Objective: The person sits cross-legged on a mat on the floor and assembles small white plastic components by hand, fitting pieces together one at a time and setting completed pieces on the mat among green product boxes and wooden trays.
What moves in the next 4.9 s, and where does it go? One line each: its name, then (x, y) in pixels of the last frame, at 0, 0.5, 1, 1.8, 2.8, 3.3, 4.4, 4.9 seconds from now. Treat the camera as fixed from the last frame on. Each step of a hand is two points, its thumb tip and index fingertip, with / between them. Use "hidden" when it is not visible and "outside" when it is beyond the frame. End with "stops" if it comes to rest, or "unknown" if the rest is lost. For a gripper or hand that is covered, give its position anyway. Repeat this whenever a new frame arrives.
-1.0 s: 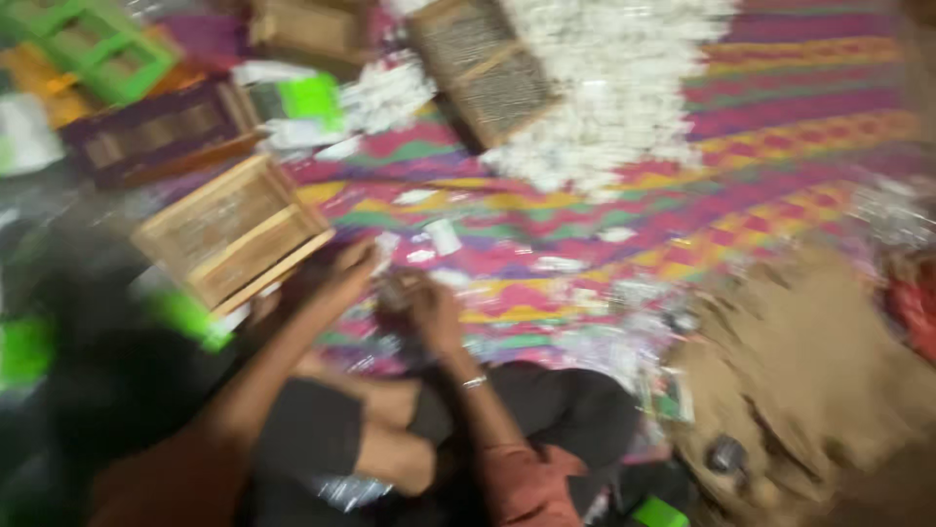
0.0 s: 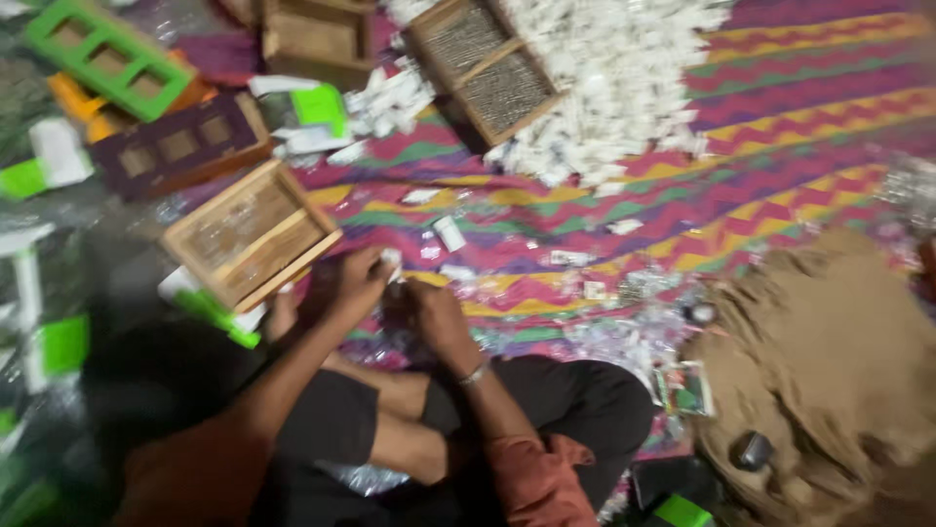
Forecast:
small white plastic component: (390, 265) (400, 270) (401, 272) (405, 280) (399, 283) (391, 263) (394, 263) (401, 274)
left hand: (391, 261)/(393, 250) (402, 259)/(410, 260) (403, 265)/(410, 265) (403, 271)/(407, 276) (399, 273)/(409, 268) (388, 245)/(391, 250) (390, 252)/(393, 251) (401, 263)/(404, 256)
right hand: (409, 306)/(407, 293) (410, 282)/(415, 269) (411, 286)/(411, 282) (417, 282)/(417, 288) (408, 289)/(411, 297) (416, 276)/(415, 262) (412, 287)/(413, 277) (412, 286)/(413, 279)

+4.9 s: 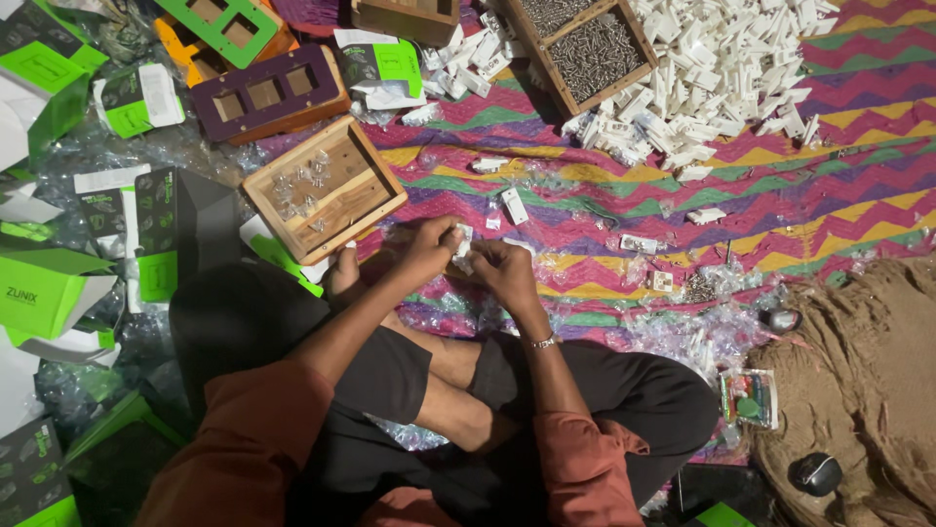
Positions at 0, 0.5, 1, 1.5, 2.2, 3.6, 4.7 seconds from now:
small white plastic component: (462, 242) (468, 245) (468, 239) (459, 234) (477, 231) (481, 256) (466, 247)
left hand: (463, 231)/(467, 224) (468, 235)/(473, 229) (484, 235)/(484, 231) (476, 230)/(474, 222) (477, 234)/(482, 235) (487, 260)/(496, 248) (472, 219)/(486, 214)
right hand: (473, 255)/(473, 248) (479, 249)/(479, 251) (486, 237)/(480, 236) (479, 234)/(478, 232) (482, 231)/(485, 226) (524, 221)/(514, 236) (463, 254)/(461, 238)

